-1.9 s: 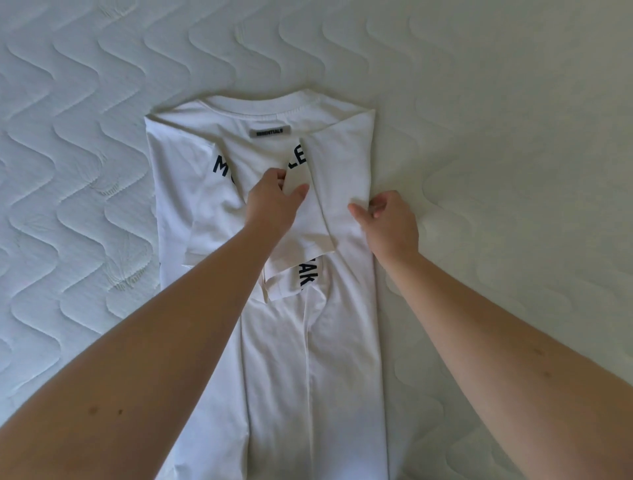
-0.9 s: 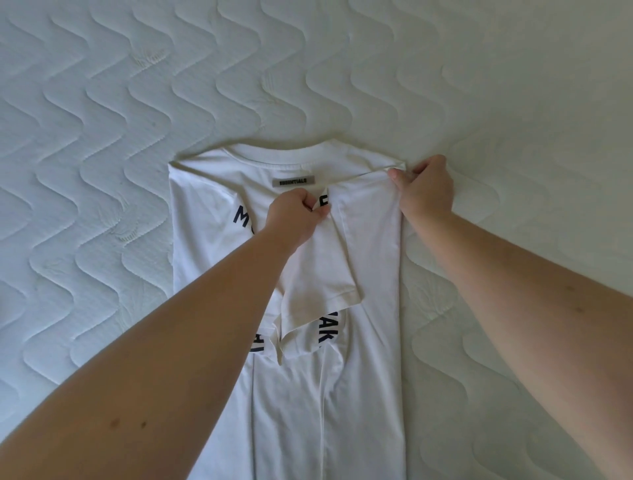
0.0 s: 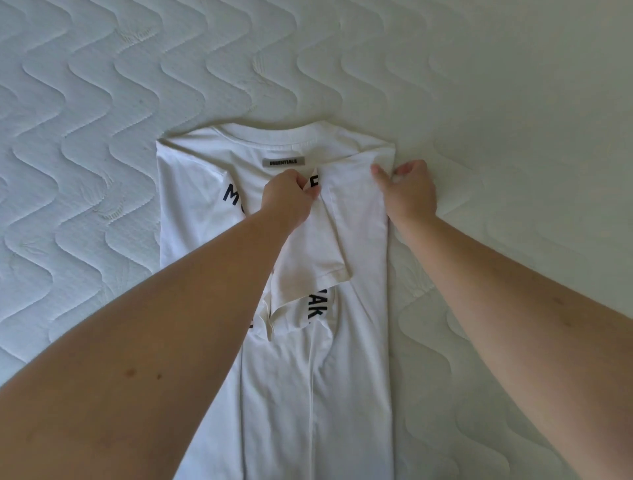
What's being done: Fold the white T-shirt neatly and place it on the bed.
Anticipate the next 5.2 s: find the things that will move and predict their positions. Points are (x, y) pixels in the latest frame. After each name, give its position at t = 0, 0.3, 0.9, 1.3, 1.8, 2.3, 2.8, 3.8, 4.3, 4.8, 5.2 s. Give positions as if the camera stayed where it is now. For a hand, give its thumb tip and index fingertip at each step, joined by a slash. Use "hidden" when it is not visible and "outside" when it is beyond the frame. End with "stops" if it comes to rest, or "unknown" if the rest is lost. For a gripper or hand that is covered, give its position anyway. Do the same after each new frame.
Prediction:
white T-shirt with black lettering: (282, 312) (284, 316) (277, 333) (276, 345) (269, 365) (254, 420) outside outside outside (269, 401) (279, 382)
left hand: (314, 183)/(303, 190) (322, 197)/(307, 180) (315, 440)/(298, 406) outside outside outside outside outside outside/(168, 474) (173, 305)/(205, 289) (199, 280)/(206, 266)
right hand: (375, 168)/(399, 174) (375, 245)/(403, 240) (367, 403)/(387, 401) outside outside outside outside outside outside (342, 294)/(339, 284) (344, 266)/(347, 260)

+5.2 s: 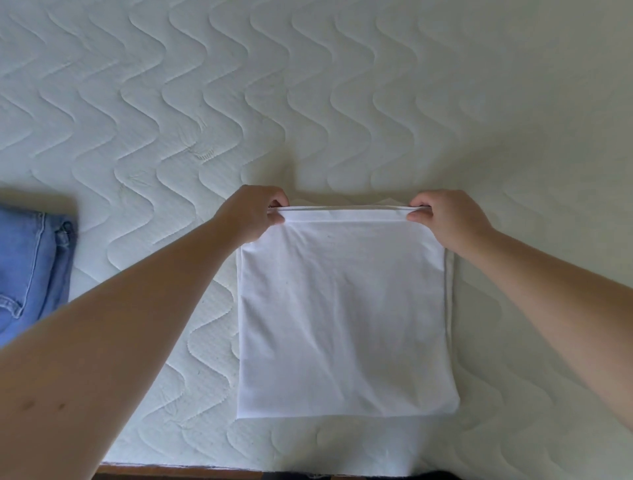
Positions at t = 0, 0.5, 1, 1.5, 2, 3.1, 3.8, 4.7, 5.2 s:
white T-shirt with black lettering: (346, 311) (346, 307) (346, 297) (387, 104) (347, 243) (346, 239) (345, 246) (300, 324) (272, 327)
left hand: (280, 218)/(285, 206) (289, 225)/(275, 203) (277, 230)/(258, 219) (171, 88)/(151, 83) (259, 338)/(283, 312) (244, 303)/(247, 305) (270, 325)/(257, 322) (178, 299)/(172, 293) (156, 323)/(165, 323)
right hand: (410, 214)/(412, 210) (394, 230)/(413, 207) (437, 231)/(458, 224) outside/(612, 80) (438, 338)/(422, 317) (444, 300)/(448, 304) (429, 315)/(432, 317) (280, 442)/(298, 446) (234, 439)/outside

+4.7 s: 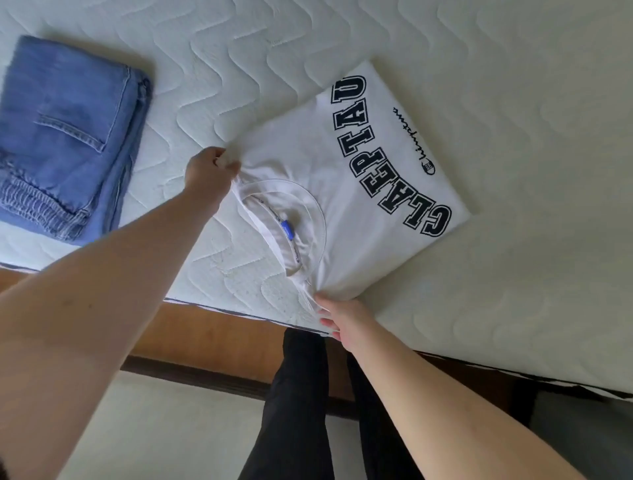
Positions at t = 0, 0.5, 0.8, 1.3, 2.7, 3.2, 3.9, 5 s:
white T-shirt with black lettering: (346, 188) (326, 181) (316, 178) (321, 194) (288, 184) (380, 340) hidden hidden
left hand: (238, 162)/(233, 157) (216, 181)/(224, 182) (218, 228)/(226, 225) (278, 272)/(277, 283) (233, 239)/(243, 225) (140, 407)/(189, 347) outside unknown
right hand: (309, 294)/(320, 307) (273, 282)/(280, 323) (257, 226)/(257, 240) (252, 147)/(236, 122) (346, 105)/(344, 102) (551, 191)/(538, 202) outside outside

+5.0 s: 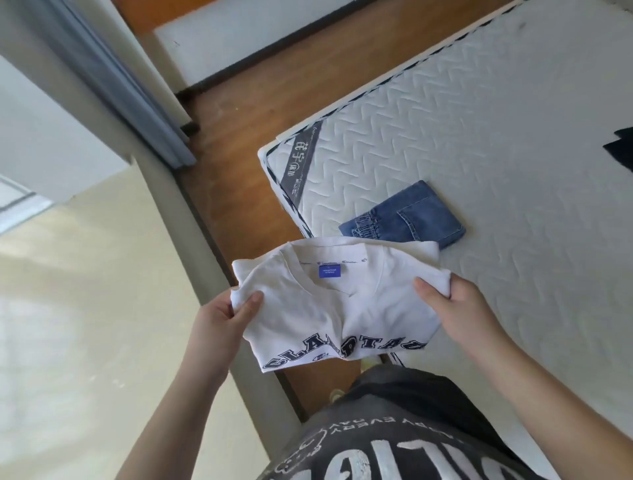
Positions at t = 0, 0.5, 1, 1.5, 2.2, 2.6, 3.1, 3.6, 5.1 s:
white T-shirt with black lettering: (338, 305) (252, 243) (156, 184) (158, 110) (182, 40) (182, 1) outside outside (287, 48)
left hand: (259, 295)/(266, 302) (178, 262)/(189, 265) (85, 203)/(104, 211) (102, 107)/(118, 123) (148, 27)/(156, 40) outside/(166, 4) outside outside (319, 28)/(319, 31)
right hand: (413, 281)/(412, 287) (304, 201)/(305, 210) (205, 146)/(203, 147) (192, 80)/(199, 90) (211, 27)/(217, 40) outside outside outside (258, 66)/(259, 66)

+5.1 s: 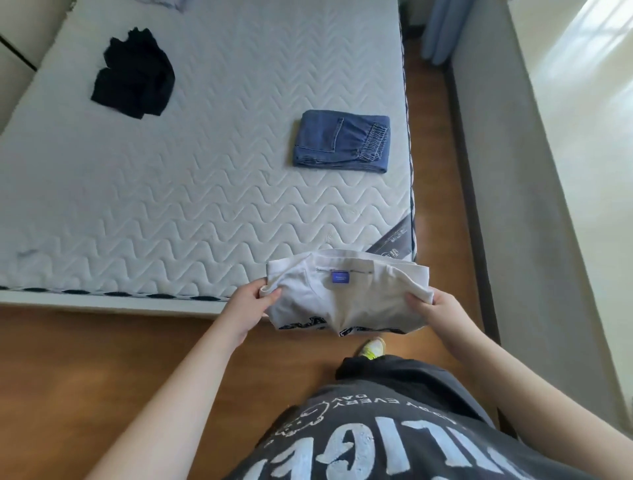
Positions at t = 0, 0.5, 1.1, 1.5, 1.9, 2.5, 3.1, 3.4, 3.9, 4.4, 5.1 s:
white T-shirt with black lettering: (346, 295) (346, 263) (340, 248) (344, 239) (341, 230) (341, 228) stops
left hand: (281, 290)/(285, 285) (292, 259)/(295, 256) (287, 230)/(290, 224) (298, 209)/(300, 209) (298, 194)/(302, 189) (302, 182)/(298, 179) (302, 247)/(296, 244) (294, 253)/(289, 252) (325, 234)/(322, 218) (328, 211)/(318, 197) (324, 204)/(318, 189)
right hand: (406, 295)/(402, 301) (398, 265)/(401, 277) (394, 247)/(393, 255) (399, 229)/(393, 230) (391, 208)/(391, 211) (384, 182)/(389, 184) (376, 241)/(386, 250) (385, 247)/(394, 254) (354, 229)/(363, 215) (359, 210)/(370, 195) (358, 199)/(367, 184)

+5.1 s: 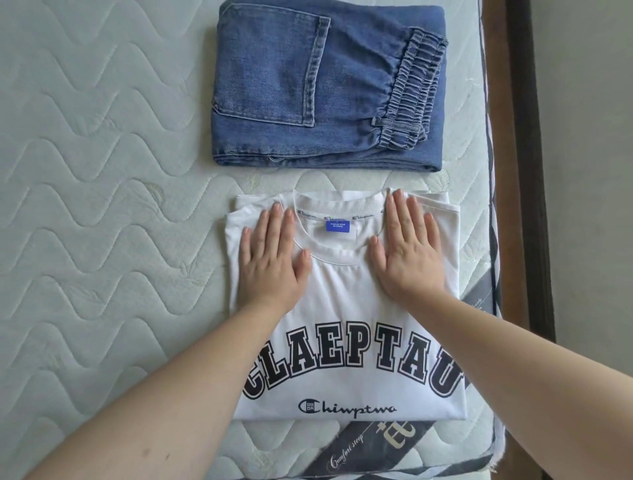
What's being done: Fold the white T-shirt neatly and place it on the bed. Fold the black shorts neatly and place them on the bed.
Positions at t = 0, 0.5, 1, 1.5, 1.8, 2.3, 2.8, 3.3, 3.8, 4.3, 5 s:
left hand: (301, 251)/(283, 212) (303, 250)/(281, 210) (324, 384)/(313, 344) (264, 443)/(243, 394) outside/(258, 447) unknown
right hand: (376, 238)/(394, 198) (375, 233)/(395, 195) (366, 378)/(378, 340) (412, 425)/(440, 384) outside/(434, 431) outside unknown

